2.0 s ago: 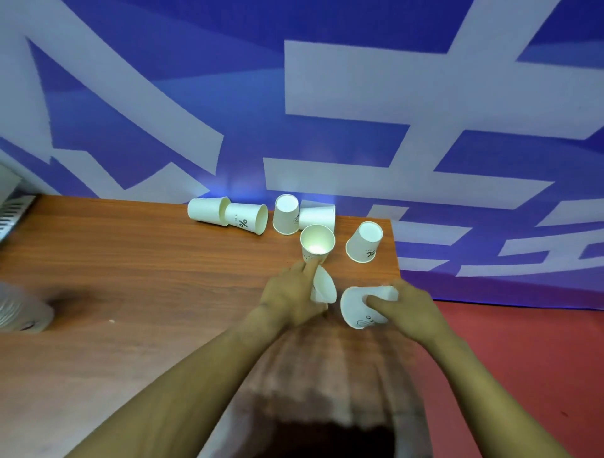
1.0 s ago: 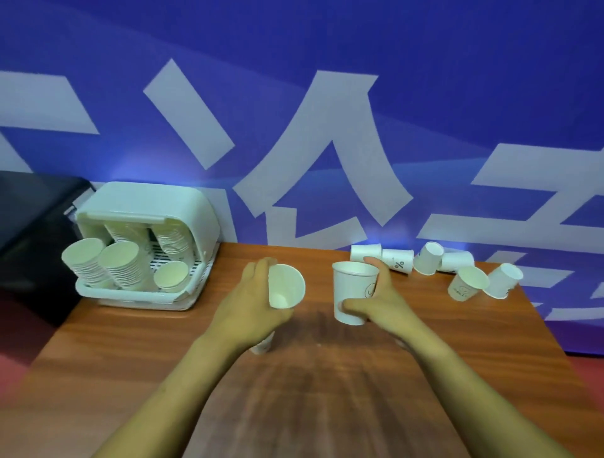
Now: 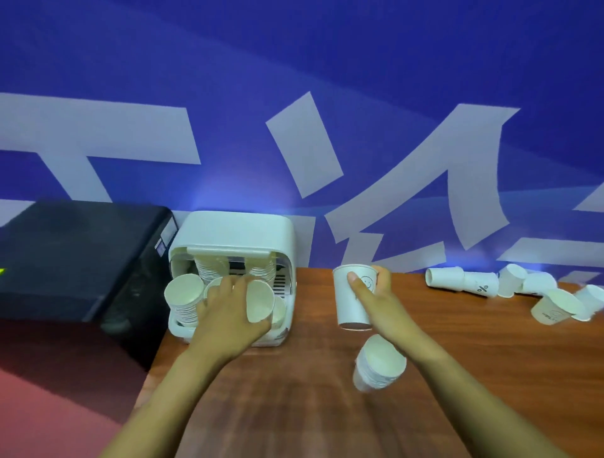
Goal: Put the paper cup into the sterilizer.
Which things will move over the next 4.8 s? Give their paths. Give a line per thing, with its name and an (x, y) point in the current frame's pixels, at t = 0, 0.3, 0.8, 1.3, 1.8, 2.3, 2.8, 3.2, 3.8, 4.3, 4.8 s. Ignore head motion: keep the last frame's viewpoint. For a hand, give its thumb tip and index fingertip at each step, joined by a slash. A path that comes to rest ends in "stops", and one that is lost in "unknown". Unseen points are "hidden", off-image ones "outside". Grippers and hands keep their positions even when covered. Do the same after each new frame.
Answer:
white paper cup: (258, 301) (255, 295) (271, 301) (264, 302) hidden hidden hidden hidden hidden hidden hidden
white paper cup with HELLO print: (355, 297) (326, 307) (333, 299) (304, 294) (272, 301) (268, 307) stops
left hand: (279, 314)/(257, 274) (268, 305)/(254, 264) (280, 311)/(272, 273) (265, 309)/(260, 267) (244, 303)/(238, 263) (252, 299)/(249, 259) (343, 329)/(341, 300) (472, 364)/(460, 335) (495, 334)/(483, 311) (480, 289)/(472, 264) (462, 287)/(455, 260)
right hand: (350, 273)/(363, 268) (317, 291)/(335, 276) (326, 300)/(343, 264) (293, 301)/(308, 266) (257, 314)/(276, 276) (281, 307)/(293, 283) (381, 340)/(377, 325) (500, 374)/(491, 360) (531, 349)/(520, 338) (519, 297)/(510, 278) (495, 288)/(482, 267)

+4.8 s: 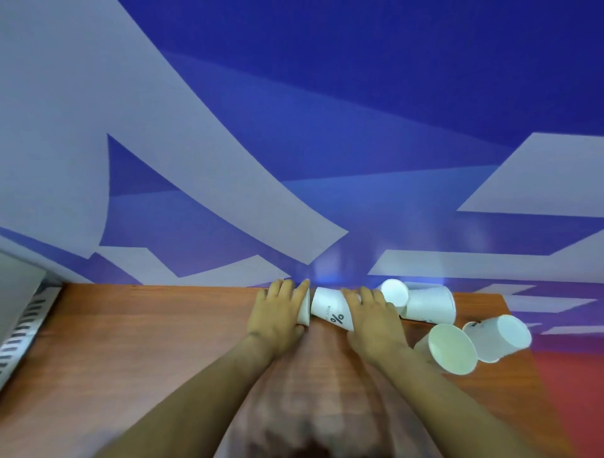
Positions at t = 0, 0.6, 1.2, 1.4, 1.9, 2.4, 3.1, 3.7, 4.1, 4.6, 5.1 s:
white paper cup: (300, 307) (254, 381) outside outside outside outside outside hidden hidden hidden hidden
white paper cup with percent sign: (334, 309) (329, 383) outside outside outside outside outside outside stops
left hand: (304, 320)/(306, 274) (253, 418)/(243, 343) outside outside outside outside outside outside outside outside (289, 455)/(295, 397)
right hand: (353, 321)/(345, 285) (317, 413)/(334, 347) outside outside/(88, 454) outside outside outside outside outside outside outside/(369, 416)

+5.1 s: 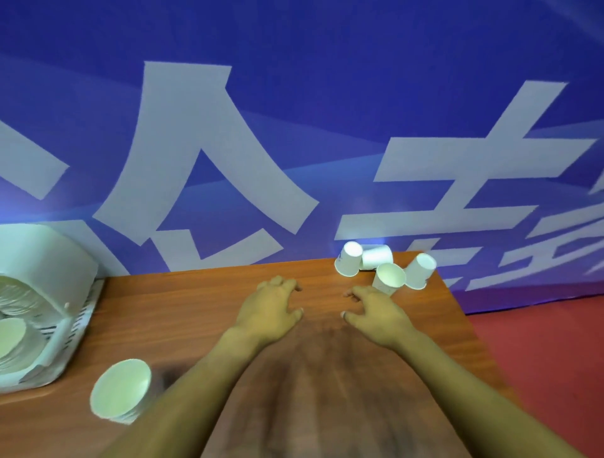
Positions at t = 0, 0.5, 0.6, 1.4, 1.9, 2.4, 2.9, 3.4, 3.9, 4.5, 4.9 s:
white paper cup with blue logo: (349, 259) (349, 259) (350, 260) (337, 280) (231, 312) (73, 347) outside outside outside outside hidden
white paper cup with small print: (388, 280) (388, 280) (385, 279) (379, 286) (317, 305) (194, 327) (131, 317) (86, 319) (90, 318) (8, 322) (1, 338)
left hand: (304, 304)/(302, 282) (361, 269)/(347, 245) (362, 263)/(340, 241) (347, 280)/(331, 265) (215, 340)/(203, 315) (22, 393)/(41, 337) outside outside outside outside outside
right hand: (341, 310)/(343, 292) (381, 270)/(388, 248) (379, 271)/(387, 247) (374, 287)/(380, 254) (301, 320)/(313, 273) (144, 357)/(170, 295) (69, 343)/(98, 285) (8, 337)/(47, 286) (12, 335)/(51, 287) outside outside

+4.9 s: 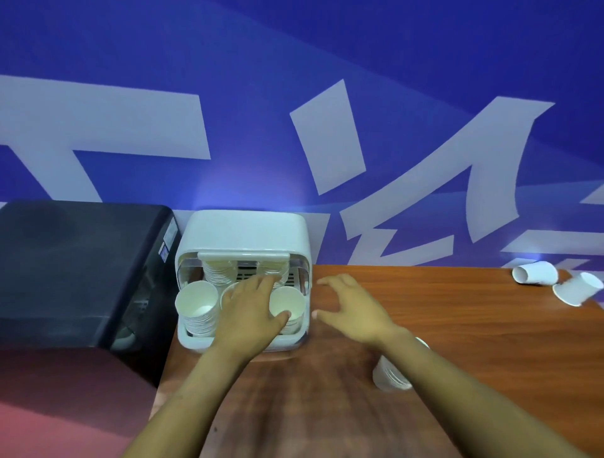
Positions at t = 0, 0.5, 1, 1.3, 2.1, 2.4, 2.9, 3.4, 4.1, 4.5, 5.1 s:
white paper cup: (535, 274) (535, 274) (535, 274) (535, 274) (544, 272) (536, 278) (553, 288) (541, 310) (404, 284) (308, 275) (293, 287)
white paper cup with percent sign: (578, 289) (578, 289) (578, 289) (578, 289) (576, 287) (565, 291) (592, 293) (583, 299) (478, 297) (437, 282) (367, 291)
left hand: (291, 308)/(280, 272) (450, 327)/(442, 312) (551, 326)/(537, 312) (589, 308)/(569, 291) (564, 278)/(550, 257) (550, 283)/(535, 256) (577, 300)/(549, 268) (567, 327)/(539, 284) (427, 302)/(399, 262) (325, 286)/(298, 249) (306, 298)/(286, 266)
right hand: (313, 311)/(315, 279) (472, 336)/(455, 315) (573, 332)/(558, 320) outside/(594, 303) (598, 284)/(587, 263) (583, 288)/(574, 268) outside outside/(592, 274) (488, 326)/(480, 268) (426, 279)/(443, 255) (358, 302)/(373, 250)

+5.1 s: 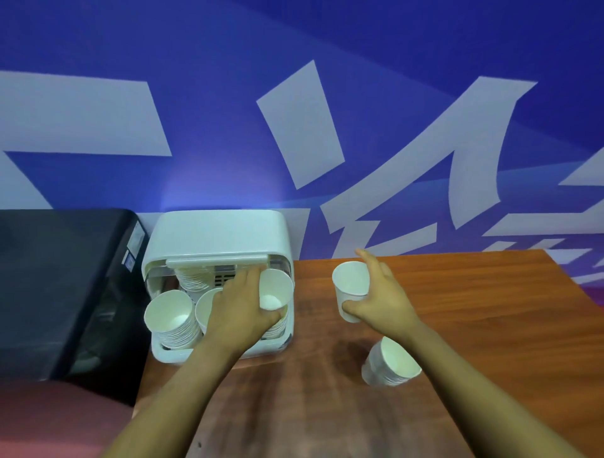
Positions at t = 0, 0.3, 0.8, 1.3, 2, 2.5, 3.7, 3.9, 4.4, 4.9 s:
white paper cup: (274, 291) (269, 307) (251, 310) hidden hidden hidden hidden hidden hidden hidden
white paper cup with percent sign: (352, 290) (335, 292) (269, 297) (263, 305) hidden hidden hidden hidden hidden hidden
stack of white paper cups: (390, 363) (390, 363) (390, 363) (390, 363) (390, 358) (392, 358) (324, 323) (286, 314) (273, 304) (262, 319)
short stack of white paper cups: (274, 326) (274, 326) (274, 326) (274, 326) (274, 302) (278, 298) (268, 283) stops
left hand: (287, 302)/(265, 269) (282, 321)/(260, 266) (249, 341)/(231, 288) (260, 333)/(244, 281) (276, 308)/(279, 273) (291, 314)/(282, 269) (327, 347)/(318, 305) (289, 340)/(276, 292) (277, 326)/(258, 284) (264, 337)/(245, 287)
right hand: (343, 303)/(356, 247) (326, 305)/(338, 256) (264, 317)/(270, 266) (272, 319)/(280, 263) (383, 364)/(389, 314) (394, 382)/(395, 316) (325, 354)/(324, 300) (285, 345)/(285, 292) (271, 335)/(274, 290) (266, 343)/(264, 302)

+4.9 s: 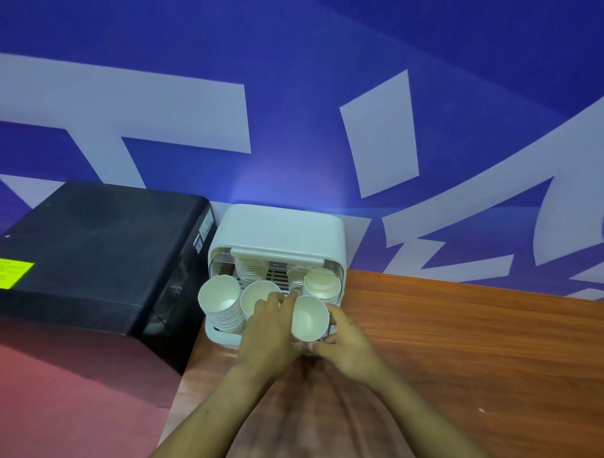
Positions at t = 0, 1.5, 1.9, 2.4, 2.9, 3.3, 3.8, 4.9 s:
stack of white paper cups: (309, 321) (304, 329) (304, 329) (305, 324) (312, 313) (314, 292) (316, 284) (316, 284)
short stack of white paper cups: (321, 285) (315, 283) (318, 275) (314, 273) (314, 273) hidden hidden hidden
stack of white paper cups: (260, 299) (260, 299) (266, 303) (274, 309) (280, 305) (286, 296) stops
stack of white paper cups: (222, 302) (222, 302) (222, 302) (222, 302) (220, 295) (222, 296) (233, 292) (242, 283)
left hand: (310, 339)/(297, 287) (317, 289)/(300, 285) (312, 288)/(304, 267) (278, 298)/(273, 269) (272, 320)/(274, 271) (283, 306)/(277, 265) (228, 312)/(237, 295) (235, 298)/(245, 289)
right hand: (310, 346)/(314, 305) (292, 308)/(307, 297) (292, 303)/(309, 284) (309, 316)/(319, 294) (326, 319)/(320, 318) (325, 295)/(324, 302) (280, 321)/(280, 303) (292, 313)/(284, 305)

